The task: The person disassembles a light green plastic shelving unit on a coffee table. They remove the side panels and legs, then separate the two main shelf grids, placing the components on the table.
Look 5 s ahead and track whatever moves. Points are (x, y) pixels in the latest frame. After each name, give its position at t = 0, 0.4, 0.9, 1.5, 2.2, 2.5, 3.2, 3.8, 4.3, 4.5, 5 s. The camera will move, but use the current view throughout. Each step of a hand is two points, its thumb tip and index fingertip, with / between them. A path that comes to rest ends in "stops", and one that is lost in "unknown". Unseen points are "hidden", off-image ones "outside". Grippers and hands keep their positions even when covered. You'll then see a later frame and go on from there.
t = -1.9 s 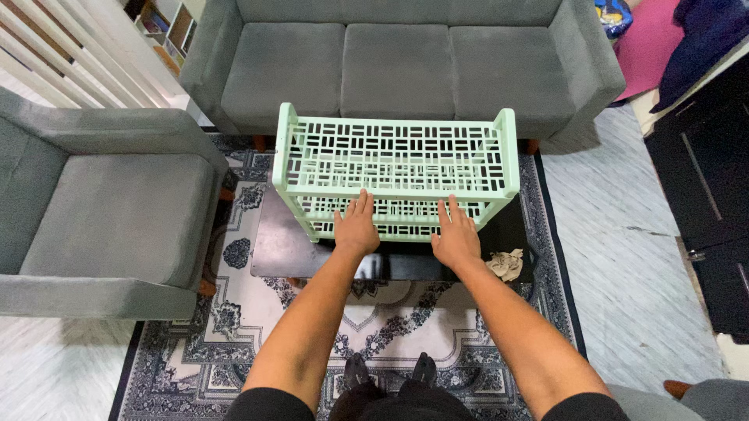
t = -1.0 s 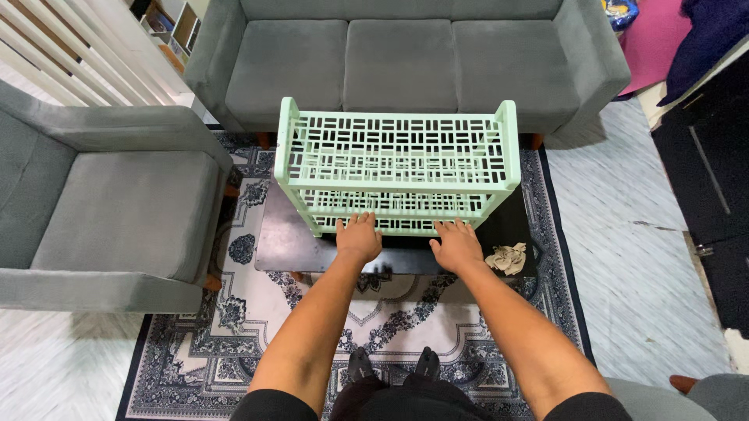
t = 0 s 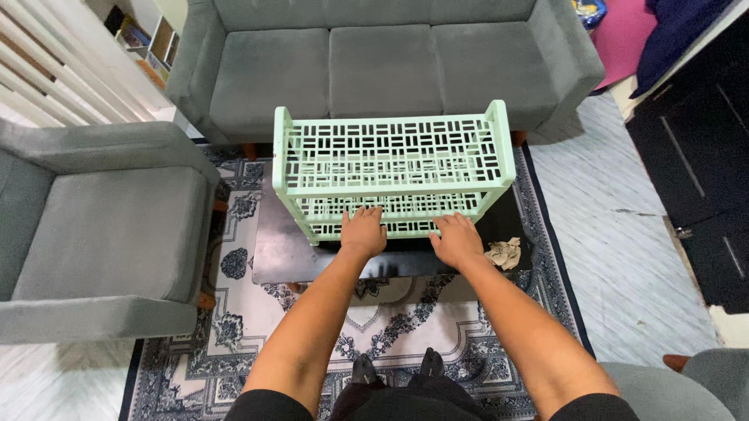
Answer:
light green plastic shelving unit: (393, 172) (393, 172) (393, 172) (388, 149) stops
left hand: (382, 228)/(378, 207) (400, 217)/(399, 201) (460, 192)/(462, 170) (504, 183)/(490, 143) (507, 185)/(477, 142) (507, 184)/(478, 140) (505, 185)/(478, 141) (509, 183)/(487, 143) (508, 187)/(491, 142) (513, 181)/(490, 139) (509, 188)/(490, 141)
right hand: (432, 234)/(436, 217) (444, 220)/(445, 211) (508, 171)/(510, 156) (496, 152)/(500, 154) (491, 132)/(489, 154) (491, 127)/(487, 150) (494, 126)/(485, 150) stops

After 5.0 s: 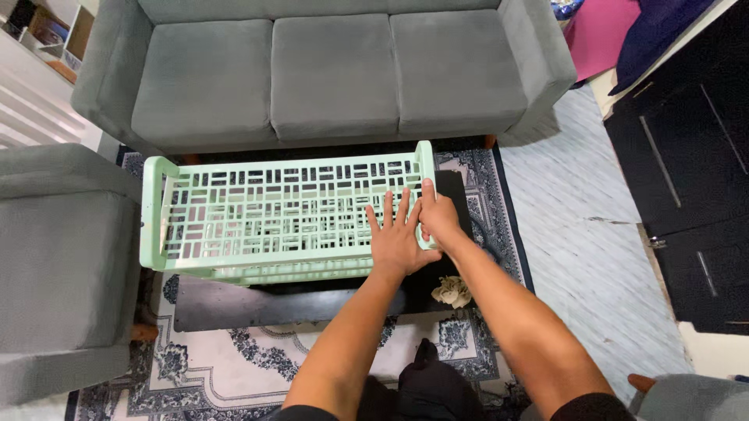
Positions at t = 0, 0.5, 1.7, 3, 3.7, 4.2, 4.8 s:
light green plastic shelving unit: (290, 216) (291, 218) (289, 232) stops
left hand: (439, 257)/(419, 198) (440, 256)/(421, 197) (416, 171)/(408, 149) (419, 174)/(408, 150) (421, 172)/(409, 150) stops
right hand: (426, 178)/(416, 211) (429, 177)/(416, 205) (410, 152)/(427, 156) (412, 155)/(425, 160) (417, 155)/(426, 165) (419, 152)/(424, 152) (422, 153)/(424, 154)

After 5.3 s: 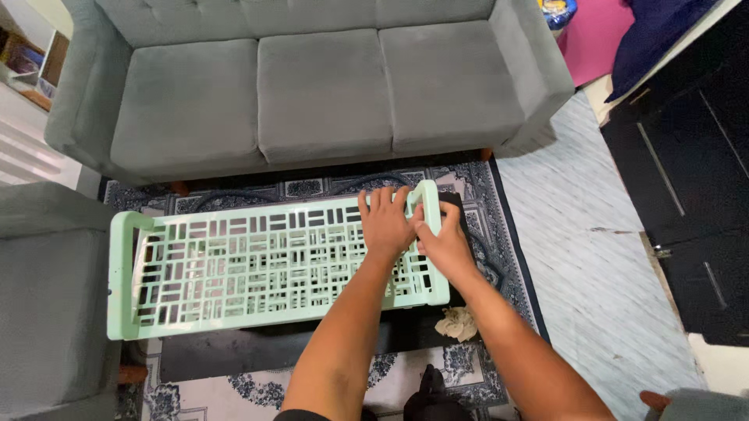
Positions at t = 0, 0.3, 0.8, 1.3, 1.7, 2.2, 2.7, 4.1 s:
light green plastic shelving unit: (280, 264) (271, 267) (262, 275) (262, 275) (262, 275) (262, 275) (262, 275) (328, 243)
light green U-shaped handle: (435, 241) (468, 240) (545, 252) (507, 247) (473, 235) (466, 229) (471, 222) hidden
light green U-shaped handle: (119, 275) (119, 275) (119, 275) (119, 275) (119, 275) (119, 275) (119, 275) (143, 244)
left hand: (420, 208)/(406, 189) (426, 210)/(407, 181) (548, 310)/(544, 270) (497, 285)/(499, 272) (468, 268)/(466, 257) (465, 261)/(459, 245) (502, 254)/(493, 234) (151, 281)/(132, 255)
right hand: (416, 221)/(435, 204) (458, 223)/(462, 212) (545, 239)/(548, 235) (503, 252)/(498, 246) (472, 238)/(474, 232) (469, 231)/(471, 225) (475, 239)/(471, 233) (416, 230)/(425, 229)

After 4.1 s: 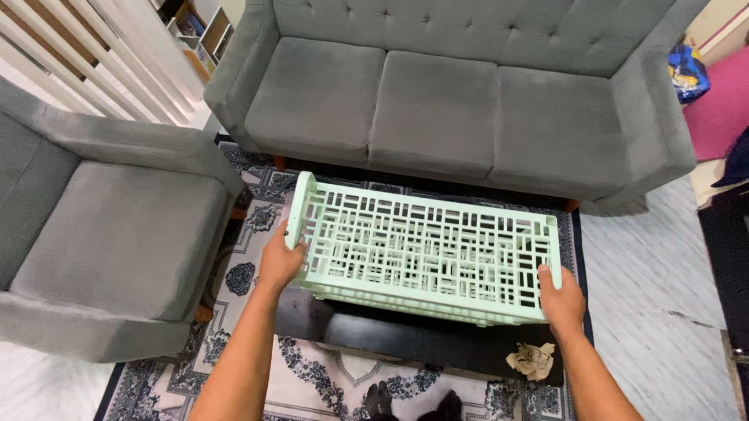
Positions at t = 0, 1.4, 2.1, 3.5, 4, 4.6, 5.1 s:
light green plastic shelving unit: (424, 255) (428, 234) (434, 232) (428, 229) stops
light green U-shaped handle: (298, 210) (276, 200) (265, 201) (254, 205) (261, 205) (246, 200) (245, 201)
left hand: (302, 244)/(292, 217) (292, 241)/(272, 219) (292, 248)/(289, 239) (283, 251)/(280, 236) (282, 248)/(278, 236) (278, 246)/(275, 236) (281, 252)/(277, 240)
right hand: (543, 267)/(547, 269) (294, 218)/(298, 209) (261, 187)/(260, 196) (250, 184)/(251, 210) (256, 187)/(261, 211) (253, 259)/(252, 244) (225, 245)/(255, 240)

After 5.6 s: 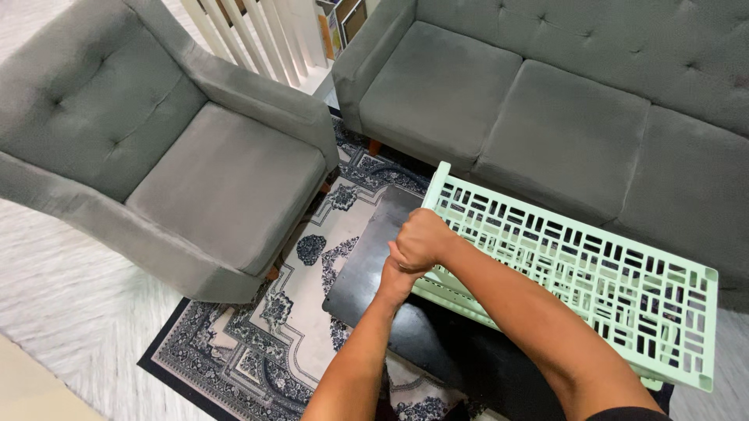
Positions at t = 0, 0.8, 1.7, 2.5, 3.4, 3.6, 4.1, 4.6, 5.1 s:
light green plastic shelving unit: (564, 278) (560, 278) (570, 281) (571, 273) (573, 273) (573, 273) (576, 280) (584, 279) (586, 280)
light green U-shaped handle: (426, 209) (425, 207) (437, 217) (439, 216) (439, 217) stops
left hand: (432, 268)/(426, 250) (430, 269)/(424, 251) (439, 203)/(438, 191) (438, 184)/(447, 179) (444, 188)/(447, 181) (444, 187)/(449, 178) (451, 202)/(446, 185) (457, 209)/(452, 177) (464, 208)/(452, 175)
right hand: (393, 248)/(418, 249) (392, 243)/(414, 245) (459, 190)/(469, 166) (447, 166)/(454, 184) (448, 170)/(456, 185) (447, 170)/(455, 184) (458, 178)/(463, 151) (452, 161)/(455, 156) (455, 167)/(455, 162)

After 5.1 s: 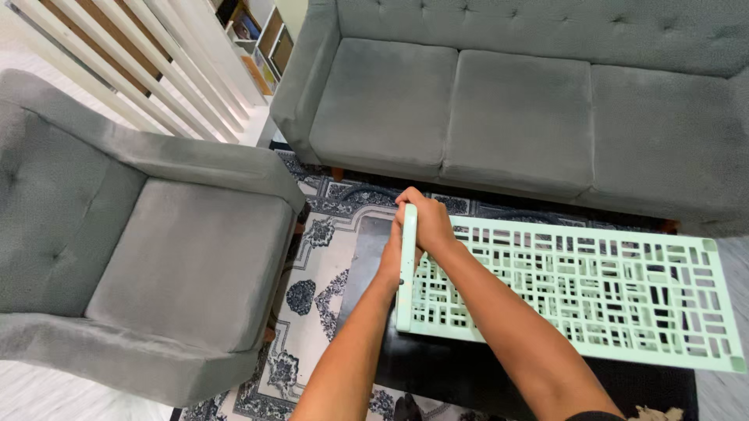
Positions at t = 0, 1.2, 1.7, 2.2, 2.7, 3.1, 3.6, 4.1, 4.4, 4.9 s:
light green plastic shelving unit: (566, 292) (552, 292) (551, 301) (557, 303) (560, 304) (561, 300) (561, 298) (555, 313) (577, 335) (577, 335)
light green U-shaped handle: (407, 267) (400, 265) (398, 265) (401, 265) (404, 269) (403, 269) (400, 268) (432, 269) (472, 297) (614, 347)
left hand: (425, 243)/(403, 209) (405, 256)/(399, 241) (400, 260)/(409, 249) (404, 259)/(414, 254) (411, 268)/(405, 241) (411, 259)/(406, 235) (411, 262)/(411, 238) (404, 257)/(398, 238) (452, 275)/(448, 263) (623, 354)/(614, 331)
right hand: (402, 209)/(401, 201) (394, 264)/(404, 262) (395, 259)/(401, 267) (397, 258)/(405, 273) (416, 239)/(426, 214) (393, 215)/(405, 212) (394, 214)/(405, 211) (414, 206)/(422, 204) (472, 229)/(478, 231) (651, 349)/(630, 331)

